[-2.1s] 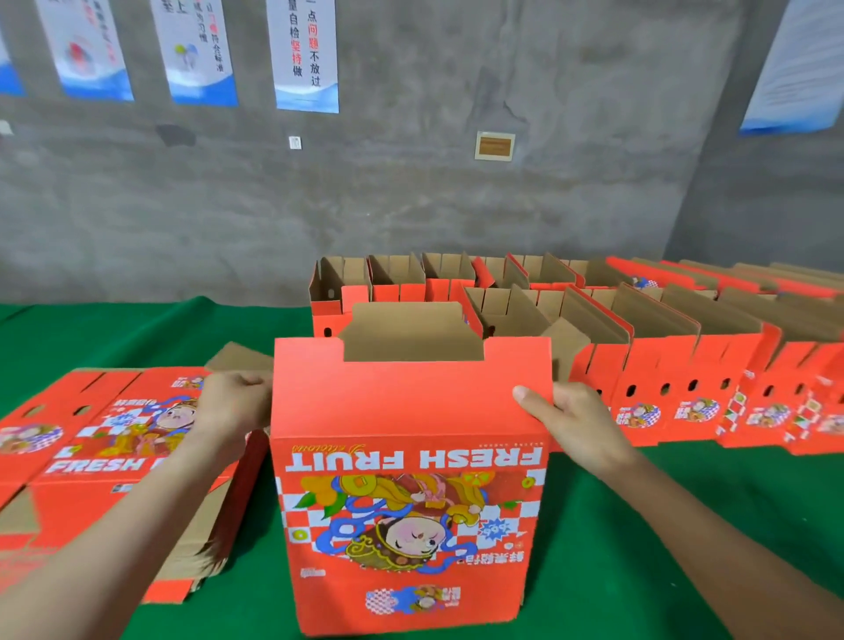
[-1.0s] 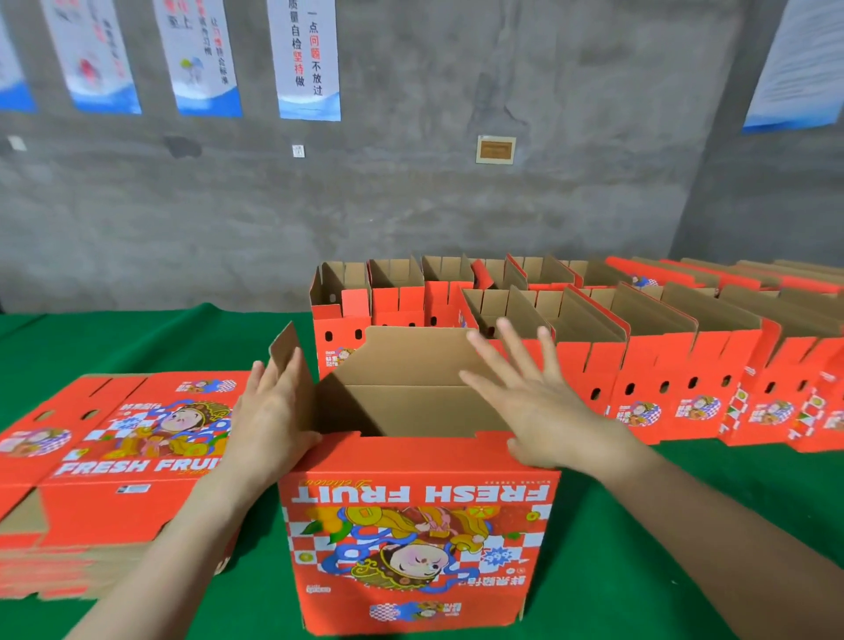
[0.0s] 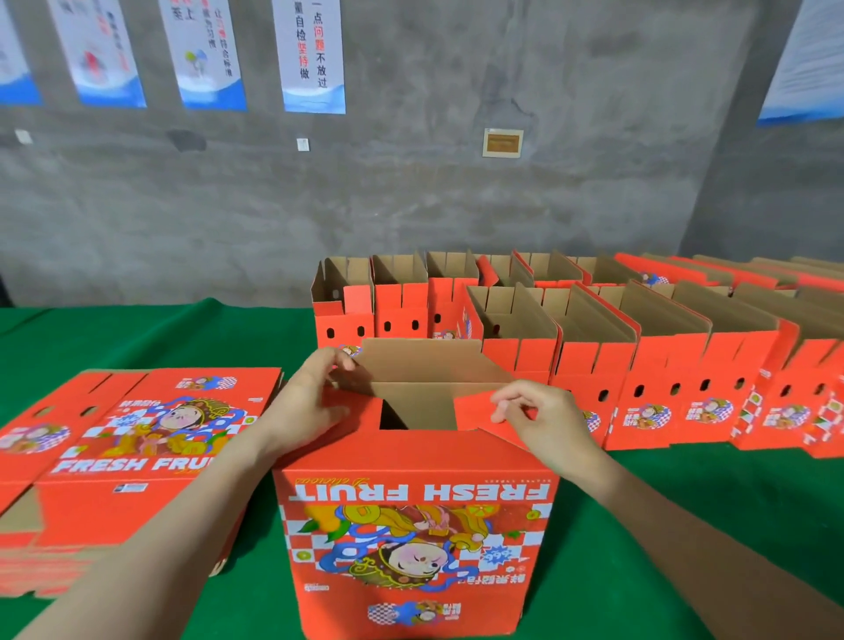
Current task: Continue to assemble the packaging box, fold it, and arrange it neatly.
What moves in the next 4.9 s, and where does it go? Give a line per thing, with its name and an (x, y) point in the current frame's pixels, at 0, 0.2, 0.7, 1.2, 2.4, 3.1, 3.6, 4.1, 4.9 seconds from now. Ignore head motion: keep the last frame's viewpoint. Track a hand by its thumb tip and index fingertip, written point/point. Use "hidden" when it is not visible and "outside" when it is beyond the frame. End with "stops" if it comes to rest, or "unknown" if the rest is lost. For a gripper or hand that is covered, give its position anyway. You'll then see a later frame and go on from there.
red Fresh Fruit cardboard box: (415, 499) (414, 505) (418, 507) (420, 508) (320, 483) (412, 405) (392, 430) (420, 384) (456, 362)
left hand: (342, 413)/(357, 376) (330, 401)/(348, 396) (377, 420)/(364, 370) (377, 426)/(364, 377) (187, 369)/(203, 398) (299, 427)/(300, 411) (359, 393)/(336, 370) (390, 364)/(389, 351) (246, 465)/(246, 422)
right hand: (506, 403)/(489, 402) (505, 405)/(493, 406) (463, 418)/(463, 375) (463, 426)/(464, 376) (453, 409)/(441, 433) (403, 470)/(409, 406) (386, 533)/(360, 480) (416, 484)/(388, 428) (438, 434)/(417, 399)

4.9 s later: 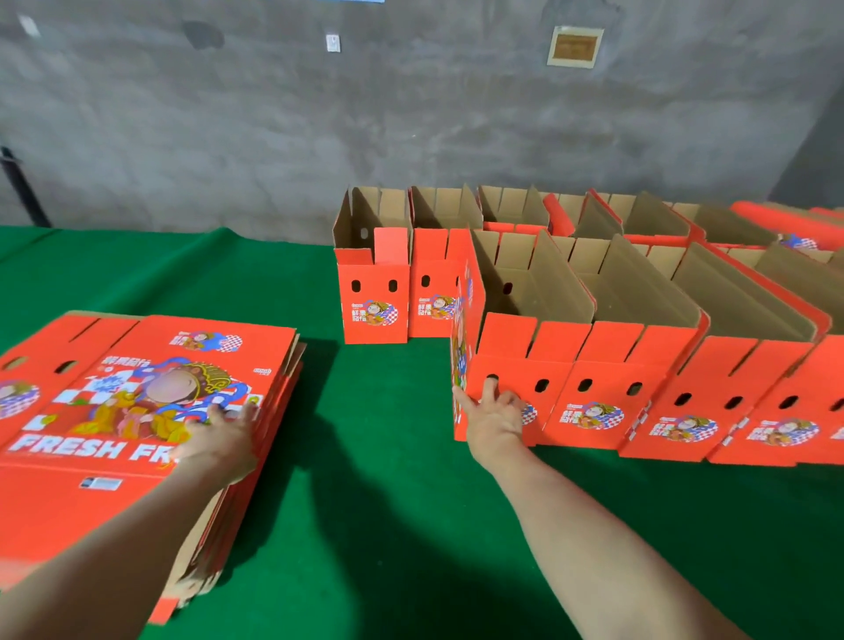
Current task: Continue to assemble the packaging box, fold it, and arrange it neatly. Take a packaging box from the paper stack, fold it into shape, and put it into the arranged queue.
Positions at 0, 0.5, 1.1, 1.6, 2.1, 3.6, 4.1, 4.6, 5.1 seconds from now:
red Fresh Fruit cardboard box: (517, 343) (577, 345) (571, 348) outside stops
red Fresh Fruit cardboard box: (99, 429) (99, 429) (99, 429) (86, 441) (147, 479) (413, 528) (487, 529) (509, 544) (477, 565)
left hand: (248, 453)/(249, 397) (254, 450)/(250, 398) (244, 452)/(229, 426) (236, 460)/(213, 415) (207, 517)/(233, 492) (558, 345)/(551, 279) (243, 262)/(310, 317) unknown
right hand: (485, 430)/(460, 382) (523, 438)/(504, 369) (504, 388)/(511, 319) (337, 474)/(341, 444) (307, 506)/(302, 515) (532, 420)/(587, 414) (635, 432)/(634, 385) (708, 436)/(705, 385) (826, 509)/(797, 573)

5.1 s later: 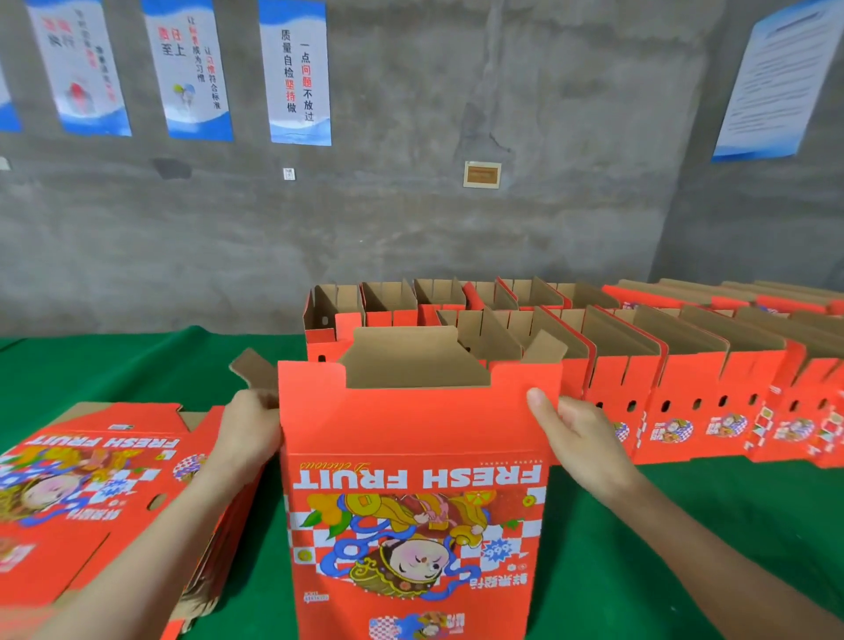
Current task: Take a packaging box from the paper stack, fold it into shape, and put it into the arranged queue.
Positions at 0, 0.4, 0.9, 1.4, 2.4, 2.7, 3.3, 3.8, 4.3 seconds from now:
red Fresh Fruit cardboard box: (414, 491) (406, 498) (402, 498) (405, 500) (403, 497) (404, 501) (407, 499) (407, 513) (409, 517)
left hand: (290, 410)/(299, 419) (267, 430)/(266, 405) (317, 436)/(284, 419) (319, 442)/(294, 401) (348, 429)/(349, 418) (343, 425)/(357, 390) (348, 420)/(355, 386) (341, 428)/(346, 393) (369, 434)/(354, 392)
right hand: (531, 395)/(548, 440) (495, 410)/(498, 440) (486, 430)/(508, 395) (457, 435)/(473, 445) (438, 422)/(461, 429) (443, 426)/(460, 413) (498, 427)/(469, 385) (480, 405)/(480, 434) (446, 428)/(447, 391)

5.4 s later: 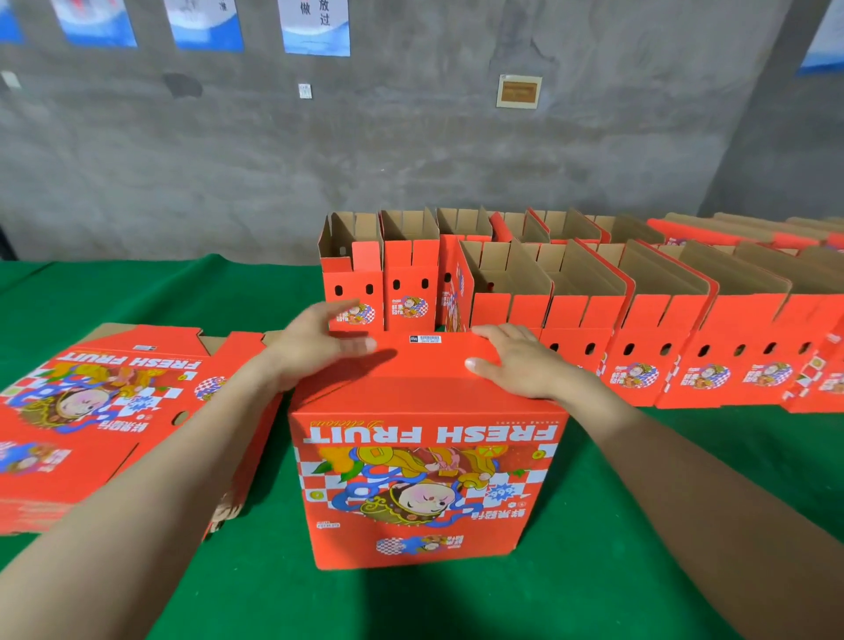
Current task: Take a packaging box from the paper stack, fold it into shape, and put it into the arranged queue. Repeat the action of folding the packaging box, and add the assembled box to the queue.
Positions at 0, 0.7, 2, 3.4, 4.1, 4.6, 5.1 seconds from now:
red Fresh Fruit cardboard box: (425, 449) (349, 419) (401, 371) (430, 276) (455, 276) (478, 293) (481, 302)
left hand: (375, 344)/(361, 302) (256, 330)/(266, 337) (366, 382)/(364, 367) (409, 297)/(410, 294) (419, 294)/(433, 283) (259, 389)/(248, 382) (267, 411)/(227, 384)
right hand: (468, 359)/(473, 327) (490, 367)/(466, 405) (404, 436)/(404, 400) (391, 374)/(381, 359) (429, 357)/(420, 350) (442, 356)/(441, 344) (416, 356)/(415, 346)

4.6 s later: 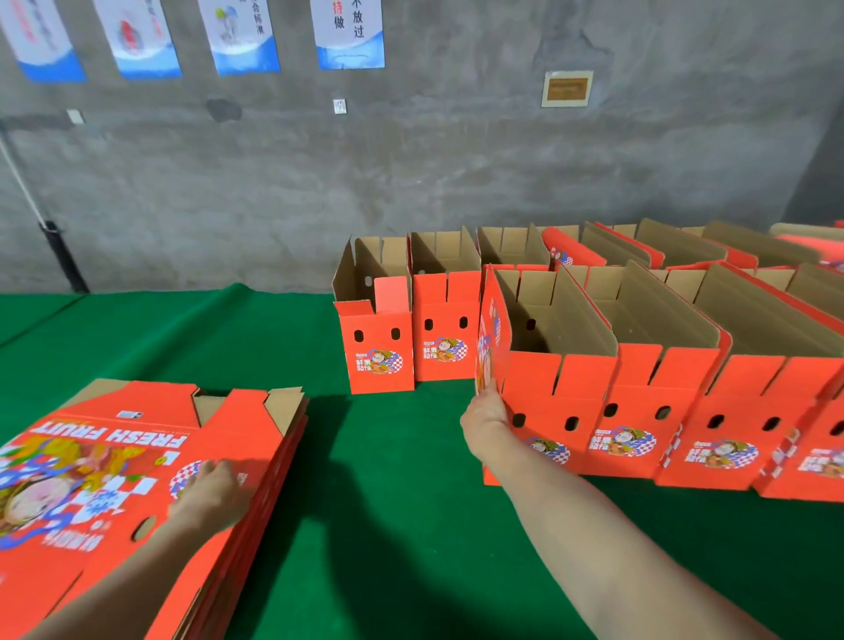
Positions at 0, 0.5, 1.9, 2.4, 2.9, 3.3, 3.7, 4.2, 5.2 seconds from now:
red Fresh Fruit cardboard box: (545, 376) (607, 358) stops
red Fresh Fruit cardboard box: (105, 499) (98, 512) (342, 466) (309, 385) (206, 468) (177, 494) (238, 508) (414, 612) outside
left hand: (250, 481)/(240, 467) (257, 516)/(212, 473) (173, 486)/(135, 452) (359, 367)/(281, 285) outside outside outside (82, 572)/(56, 597) (350, 564)/(285, 467)
right hand: (487, 430)/(486, 410) (453, 434)/(451, 417) (511, 446)/(499, 445) (333, 570)/(325, 580) (192, 346)/(259, 250) (229, 313)/(273, 280) (357, 238)/(391, 310) (688, 406)/(710, 477) (692, 554)/(701, 573)

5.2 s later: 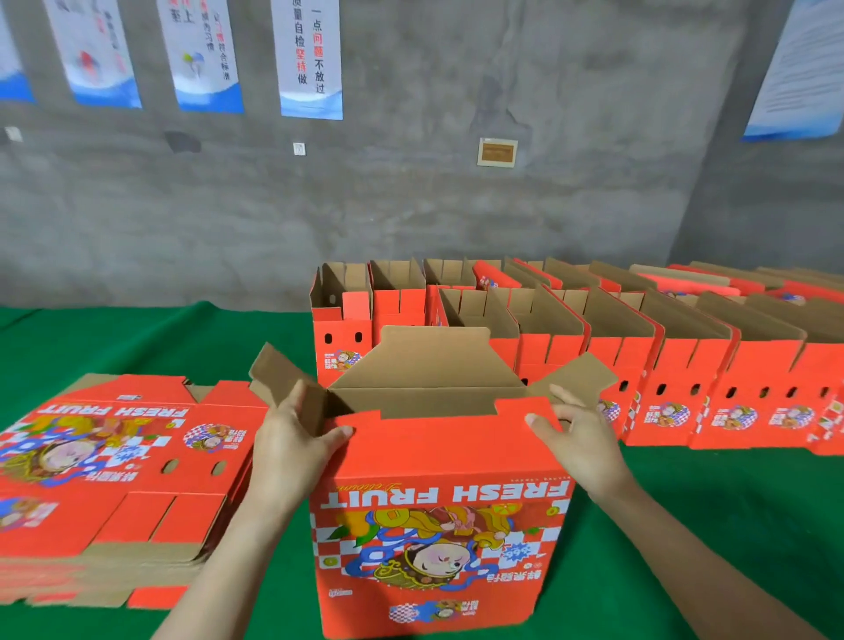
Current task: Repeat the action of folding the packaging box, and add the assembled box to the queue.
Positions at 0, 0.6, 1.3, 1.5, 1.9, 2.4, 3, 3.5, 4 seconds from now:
left hand: (351, 427)/(310, 380) (356, 435)/(329, 362) (379, 397)/(389, 357) (374, 402)/(382, 360) (372, 401)/(383, 360) (373, 404)/(383, 369) (400, 418)/(382, 395) (403, 432)/(385, 377) (402, 427)/(385, 375)
right hand: (528, 413)/(536, 429) (471, 428)/(501, 442) (470, 425)/(492, 363) (486, 412)/(500, 341) (535, 408)/(521, 364) (521, 421)/(514, 427) (494, 414)/(496, 375) (487, 429)/(490, 380) (482, 420)/(493, 378)

